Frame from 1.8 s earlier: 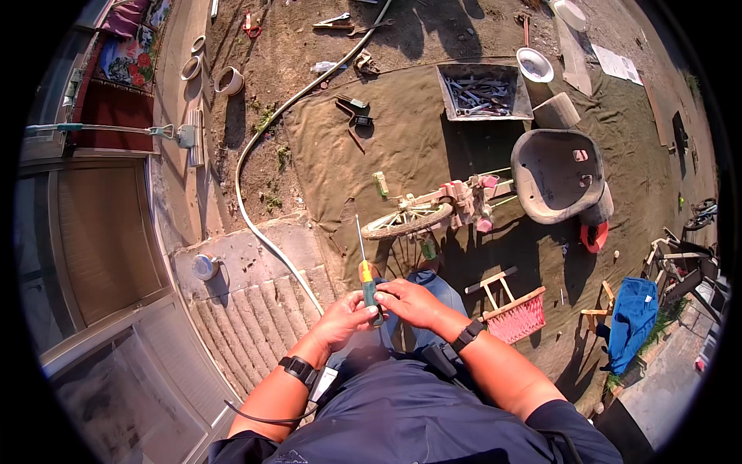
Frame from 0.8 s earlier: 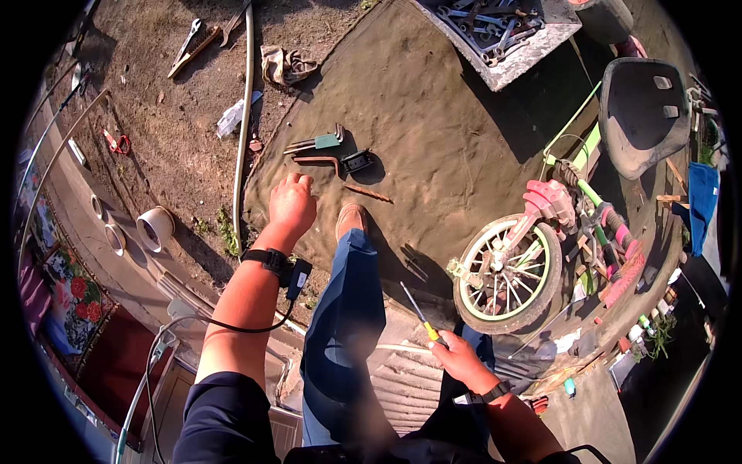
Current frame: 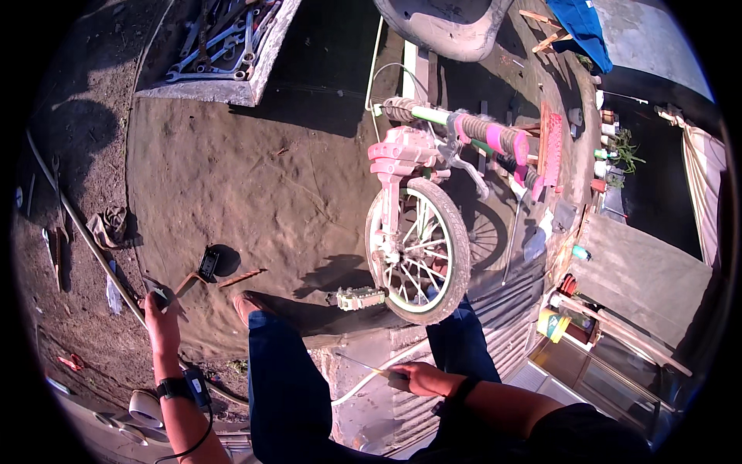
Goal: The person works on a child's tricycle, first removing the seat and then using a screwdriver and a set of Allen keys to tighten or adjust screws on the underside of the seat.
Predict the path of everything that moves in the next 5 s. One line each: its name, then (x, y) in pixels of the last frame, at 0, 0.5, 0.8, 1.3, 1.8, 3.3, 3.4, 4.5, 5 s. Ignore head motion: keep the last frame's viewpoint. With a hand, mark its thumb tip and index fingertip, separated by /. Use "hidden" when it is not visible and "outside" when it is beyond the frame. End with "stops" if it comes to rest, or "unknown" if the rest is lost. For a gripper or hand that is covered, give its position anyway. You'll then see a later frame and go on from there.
yellow and green screwdriver: (384, 372) (508, 302) (557, 273) (569, 252) (599, 132) hidden hidden (460, 109) (460, 109)
Allen key set in green holder: (159, 298) (455, 442) (621, 331) (660, 292) (668, 184) (516, 72) (519, 80) (520, 62) (520, 65)
left hand: (173, 303)/(164, 294) (430, 445)/(413, 428) (605, 352)/(590, 331) (649, 302)/(638, 285) (659, 192)/(645, 174) (511, 78)/(500, 75) (512, 78)/(502, 75) (505, 64)/(504, 60) (511, 60)/(507, 56)
right hand: (393, 384)/(388, 372) (527, 305)/(517, 309) (567, 277)/(563, 283) (580, 261)/(572, 257) (617, 149)/(608, 134) (475, 104)/(460, 98) (482, 96)/(465, 90) (531, 70)/(526, 72) (513, 50)/(514, 80)

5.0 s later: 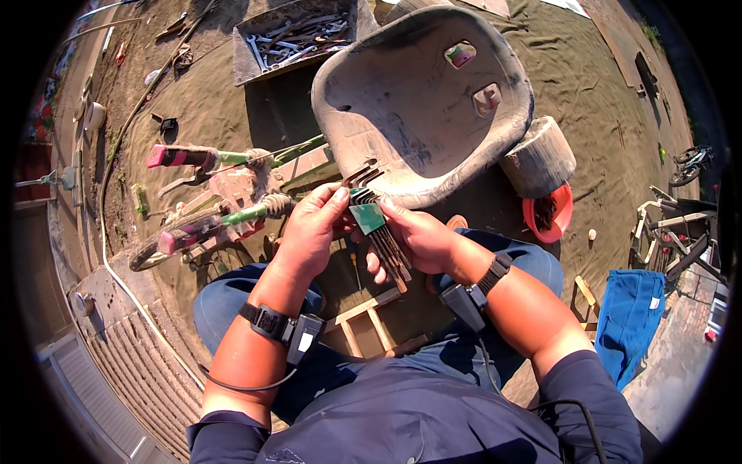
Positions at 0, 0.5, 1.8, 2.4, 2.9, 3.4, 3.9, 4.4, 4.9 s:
Allen key set in green holder: (369, 218) (404, 176) (398, 187) (363, 233) (361, 235) (444, 164) (570, 115) (550, 113) (553, 114)
single dark Allen key: hidden hidden hidden hidden (328, 213) (334, 175) (350, 170) stops
left hand: (343, 189)/(358, 192) (376, 224)/(372, 212) (393, 235)/(387, 237) (348, 208)/(345, 202) (311, 182)/(307, 179) (313, 168)/(311, 171) (336, 171)/(331, 168) (340, 171)/(336, 169) (346, 177)/(345, 180)
right hand: (386, 200)/(352, 233) (418, 169)/(384, 186) (411, 179)/(381, 195) (371, 225)/(367, 241) (368, 226)/(369, 251) (460, 155)/(436, 177) (561, 104)/(550, 114) (537, 106)/(534, 111) (537, 110)/(535, 111)

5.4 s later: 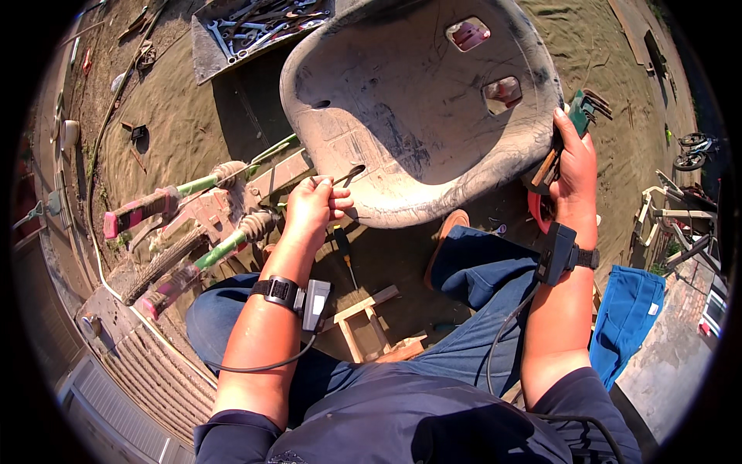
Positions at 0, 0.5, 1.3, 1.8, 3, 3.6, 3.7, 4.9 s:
single dark Allen key: (342, 179) (345, 173) (389, 152) stops
left hand: (328, 179)/(333, 179) (339, 178)/(340, 177) (375, 154)/(377, 152) (372, 162)/(374, 155) (374, 157)/(367, 157) (374, 147)/(365, 157) stops

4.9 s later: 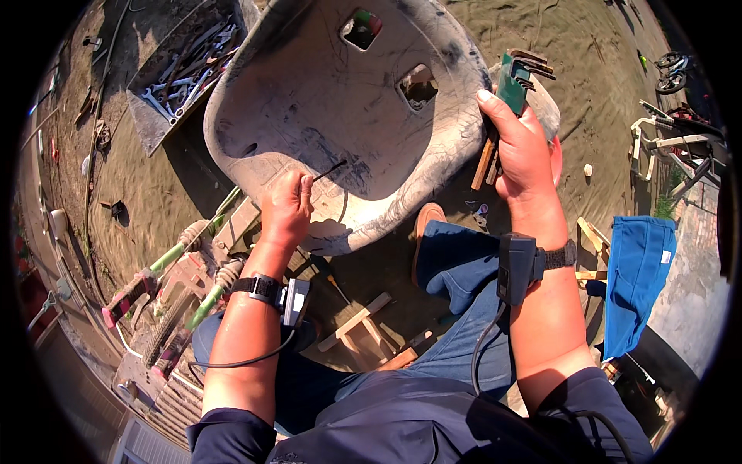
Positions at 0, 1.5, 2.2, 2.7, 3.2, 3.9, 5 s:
single dark Allen key: (328, 172) (294, 171) (332, 154) (354, 167) (339, 150) (320, 147) (341, 147)
left hand: (310, 178)/(306, 188) (317, 179)/(314, 175) (333, 169)/(332, 165) (332, 178)/(338, 173) (341, 168)/(340, 165) (327, 162)/(323, 159) (330, 162)/(329, 157)
right hand: (486, 92)/(483, 84) (485, 96)/(480, 89) (482, 109)/(473, 103) (481, 109)/(472, 103) (481, 108)/(471, 100) (483, 105)/(471, 98) (480, 105)/(470, 92)

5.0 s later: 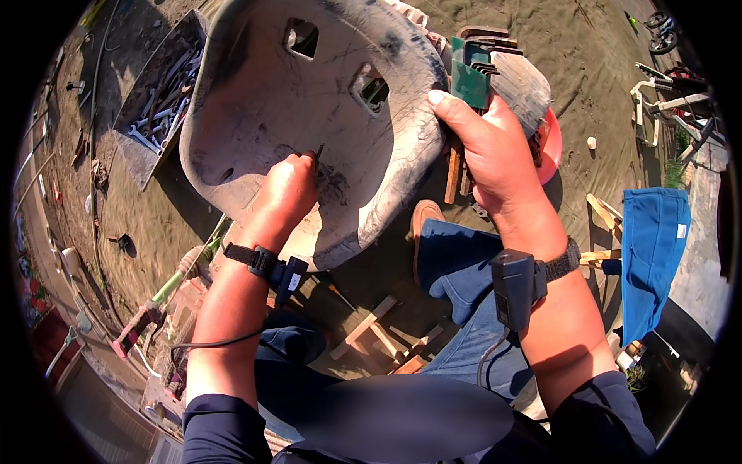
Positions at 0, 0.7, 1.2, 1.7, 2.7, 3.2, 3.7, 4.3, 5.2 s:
single dark Allen key: (318, 158) (322, 161) (319, 157) (323, 153) (307, 137) (293, 165) (292, 159) (300, 168) (290, 154)
left hand: (309, 175)/(307, 171) (313, 181)/(313, 175) (314, 175)/(311, 171) (319, 171)/(313, 170) (312, 132)/(301, 141) (280, 149)/(269, 145) (281, 179)/(281, 158) (301, 183)/(298, 165) (304, 169)/(301, 173)

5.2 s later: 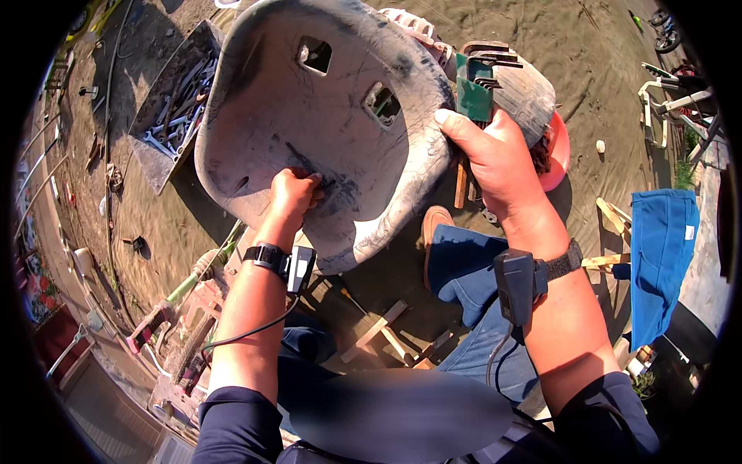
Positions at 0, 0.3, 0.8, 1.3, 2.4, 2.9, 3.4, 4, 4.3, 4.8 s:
single dark Allen key: (304, 161) (292, 163) (322, 162) (329, 175) (343, 182) (334, 177) (356, 195) (358, 186) (358, 185) (294, 170)
left hand: (318, 176)/(315, 180) (308, 176)/(306, 180) (327, 182)/(318, 178) (326, 188)/(320, 182) (334, 194)/(334, 187) (328, 189)/(325, 184) (330, 202)/(336, 196) (334, 197)/(335, 190) (339, 194)/(334, 190) (309, 170)/(312, 176)

